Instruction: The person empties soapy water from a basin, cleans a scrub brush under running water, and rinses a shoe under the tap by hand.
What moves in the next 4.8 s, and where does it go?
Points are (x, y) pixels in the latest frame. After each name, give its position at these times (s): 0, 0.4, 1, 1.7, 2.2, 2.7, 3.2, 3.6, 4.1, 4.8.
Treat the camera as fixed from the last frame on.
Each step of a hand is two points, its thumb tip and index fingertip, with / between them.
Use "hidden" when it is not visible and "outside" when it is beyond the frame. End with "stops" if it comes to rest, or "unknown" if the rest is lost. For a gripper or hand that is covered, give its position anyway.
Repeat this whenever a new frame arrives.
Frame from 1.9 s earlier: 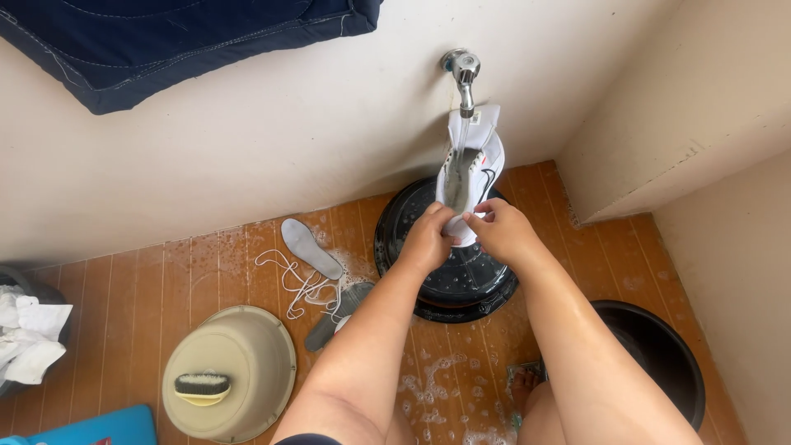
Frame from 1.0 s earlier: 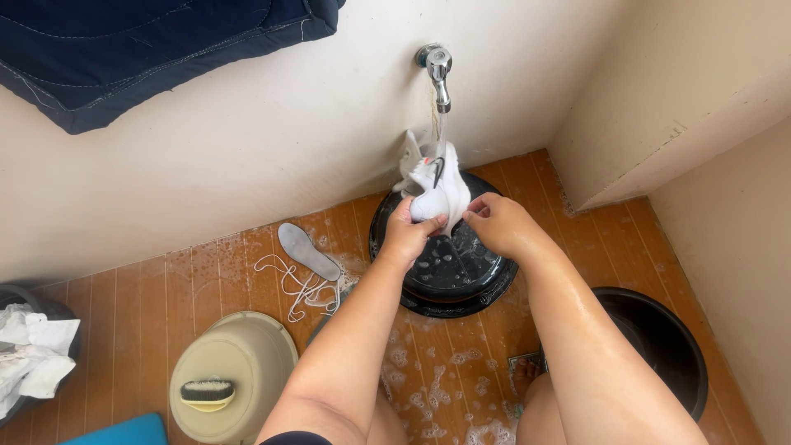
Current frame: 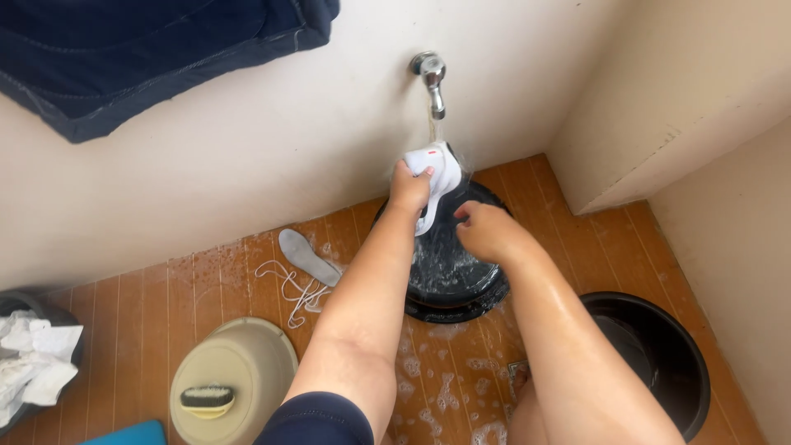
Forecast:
white sneaker with black swoosh: (434, 177) (441, 161) (450, 169) (447, 167) (441, 166) (429, 151) (423, 149) (429, 152) (433, 163) (446, 180)
left hand: (433, 168)/(419, 163) (436, 156)/(421, 148) (422, 127)/(428, 137) (433, 133)/(431, 138) (405, 145)/(425, 135) (427, 157)/(429, 145) (429, 157)/(428, 145) (432, 162)/(435, 153) (450, 181)/(452, 178) (438, 223)/(445, 219)
right hand: (460, 229)/(460, 214) (465, 227)/(463, 213) (469, 226)/(465, 211) (464, 224)/(463, 210) (462, 220)/(466, 211) (471, 214)/(474, 204) (473, 212)/(476, 202) (480, 206)/(481, 198) (492, 200)/(488, 197) (483, 187)/(472, 204)

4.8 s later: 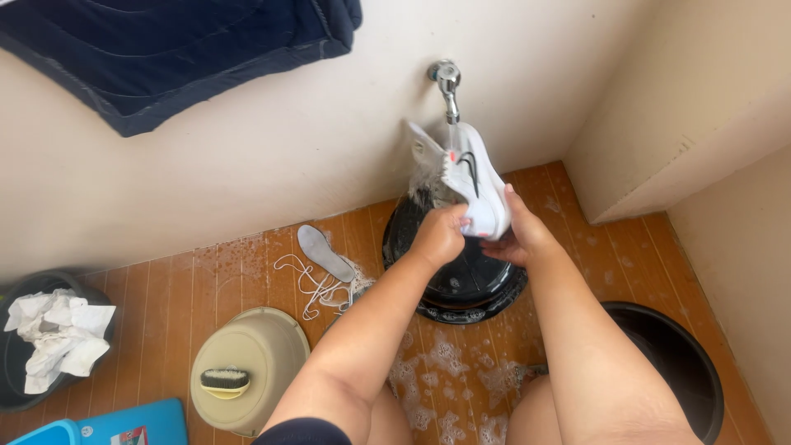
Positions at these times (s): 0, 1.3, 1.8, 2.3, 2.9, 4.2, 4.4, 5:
white sneaker with black swoosh: (470, 180) (457, 186) (453, 189) (438, 187) (465, 194) (430, 191) (429, 183) (467, 171)
left hand: (460, 221)/(467, 217) (459, 238)/(445, 210) (449, 247)/(442, 225) (442, 246)/(437, 228) (449, 264)/(454, 249) (416, 251)/(421, 247) (425, 246)/(429, 245) (446, 243)/(441, 222)
right hand: (505, 188)/(493, 206) (477, 205)/(460, 203) (475, 213)/(459, 213) (461, 210)/(467, 194) (474, 192)/(503, 179) (437, 214)/(451, 180) (436, 220)/(450, 174) (486, 209)/(486, 167)

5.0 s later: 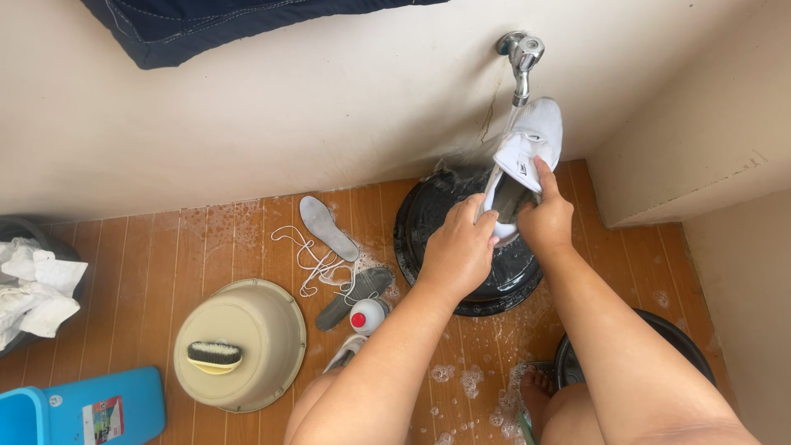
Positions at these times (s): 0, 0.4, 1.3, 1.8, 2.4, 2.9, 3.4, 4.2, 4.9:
white sneaker with black swoosh: (523, 161) (504, 159) (537, 130) (525, 122) (499, 147) (492, 159) (520, 151) (503, 154) (488, 145)
left hand: (496, 240)/(493, 216) (489, 234)/(484, 214) (500, 107)/(502, 117) (515, 107)/(508, 110) (499, 130)/(498, 140) (474, 161)/(487, 188) (501, 157)/(505, 158) (480, 170)/(483, 150) (465, 161)/(462, 146)
right hand: (532, 204)/(537, 159) (520, 200)/(513, 155) (513, 165)/(530, 154) (508, 176)/(521, 147) (524, 156)/(506, 157) (514, 149)/(494, 156) (538, 146)/(519, 155) (503, 173)/(495, 153) (510, 163)/(501, 145)

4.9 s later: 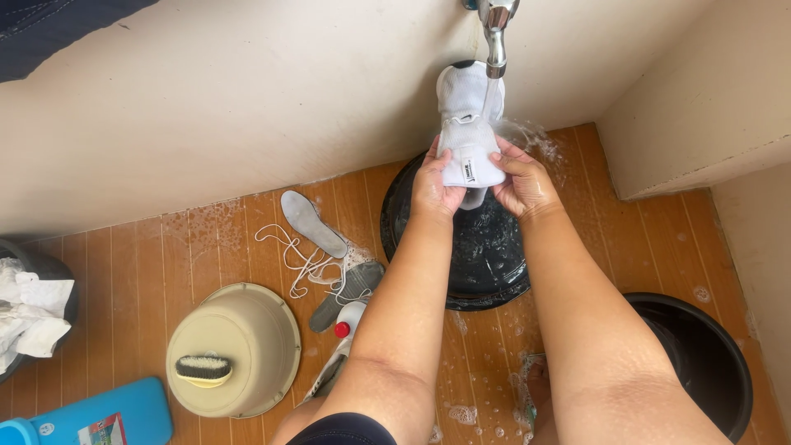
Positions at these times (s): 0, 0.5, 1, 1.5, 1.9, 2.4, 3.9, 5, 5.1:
white sneaker with black swoosh: (470, 132) (465, 128) (451, 124) (463, 128) (461, 129) (461, 125) (448, 183) (420, 153) (426, 150)
left hand: (446, 151)/(443, 134) (452, 140)/(457, 125) (464, 133)/(471, 118) (455, 118)/(470, 136) (479, 140)/(489, 119) (465, 117)/(482, 129) (464, 155)/(462, 162) (461, 134)/(464, 130) (466, 143)/(469, 127)
right hand: (493, 153)/(482, 131) (490, 155)/(485, 127) (508, 158)/(512, 146) (500, 145)/(490, 150) (518, 124)/(484, 137) (505, 128)/(475, 146) (470, 149)/(498, 137) (511, 92)/(485, 116) (516, 92)/(493, 116)

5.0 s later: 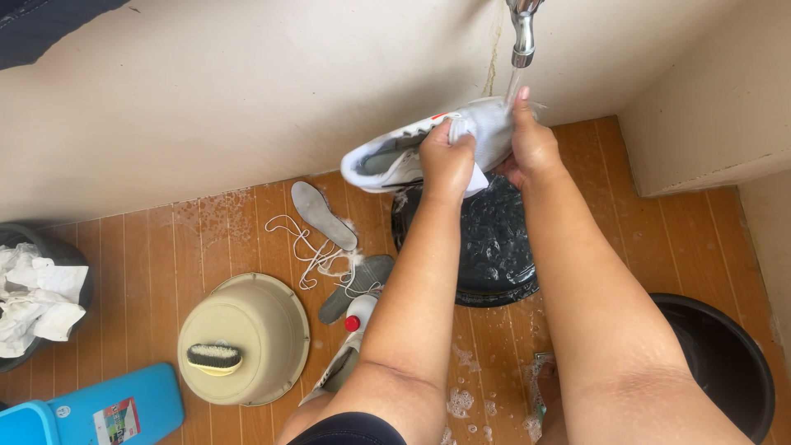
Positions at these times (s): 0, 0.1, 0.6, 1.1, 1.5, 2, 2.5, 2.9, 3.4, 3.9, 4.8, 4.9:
white sneaker with black swoosh: (430, 148) (436, 146) (494, 131) (489, 151) (486, 160) (485, 155) (475, 125) (494, 117) (494, 131) (474, 138) (459, 148) (470, 143)
left hand: (472, 130)/(475, 126) (477, 139)/(481, 122) (478, 134)/(491, 112) (455, 132)/(481, 125) (446, 144)/(482, 135) (435, 143)/(471, 127) (402, 135)/(435, 102) (483, 122)/(485, 102) (493, 114)/(479, 101) (480, 138)/(477, 128) (480, 149)/(486, 142) (494, 152)/(495, 143)
right hand: (525, 86)/(497, 111) (530, 87)/(506, 111) (531, 97)/(526, 102) (504, 86)/(534, 81) (510, 99)/(514, 115) (528, 122)/(513, 142) (550, 128)/(518, 127) (583, 96)/(561, 108) (567, 120)/(543, 130) (538, 119)/(548, 118) (544, 111)/(533, 124) (563, 107)/(535, 127)

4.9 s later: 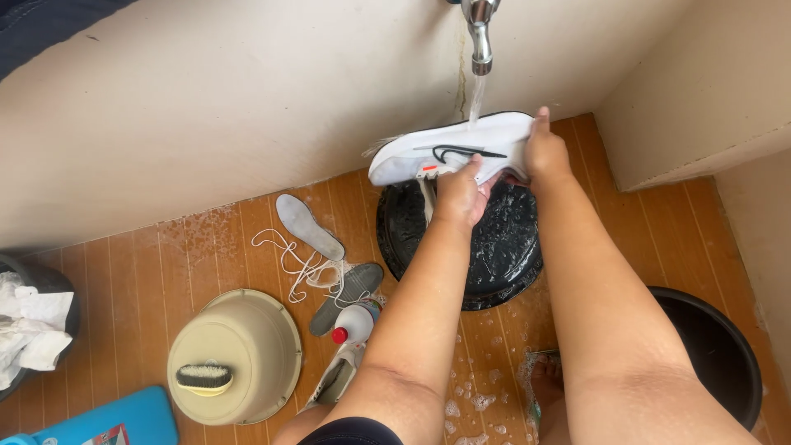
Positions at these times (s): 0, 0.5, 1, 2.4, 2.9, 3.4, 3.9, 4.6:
white sneaker with black swoosh: (455, 148) (483, 142) (429, 155) (475, 127) (450, 154) (466, 162) (486, 171) (489, 167)
left hand: (479, 156)/(481, 147) (509, 155)/(509, 143) (432, 159)/(432, 145) (439, 125)/(449, 111) (395, 161)/(404, 144) (405, 146)/(422, 138) (431, 147)/(441, 144) (425, 155)/(436, 147)
right hand: (545, 107)/(519, 128) (599, 135)/(548, 134) (524, 111)/(485, 127) (529, 142)/(510, 153) (487, 175)/(493, 175) (541, 173)/(523, 185) (564, 167)/(557, 178) (493, 156)/(481, 148)

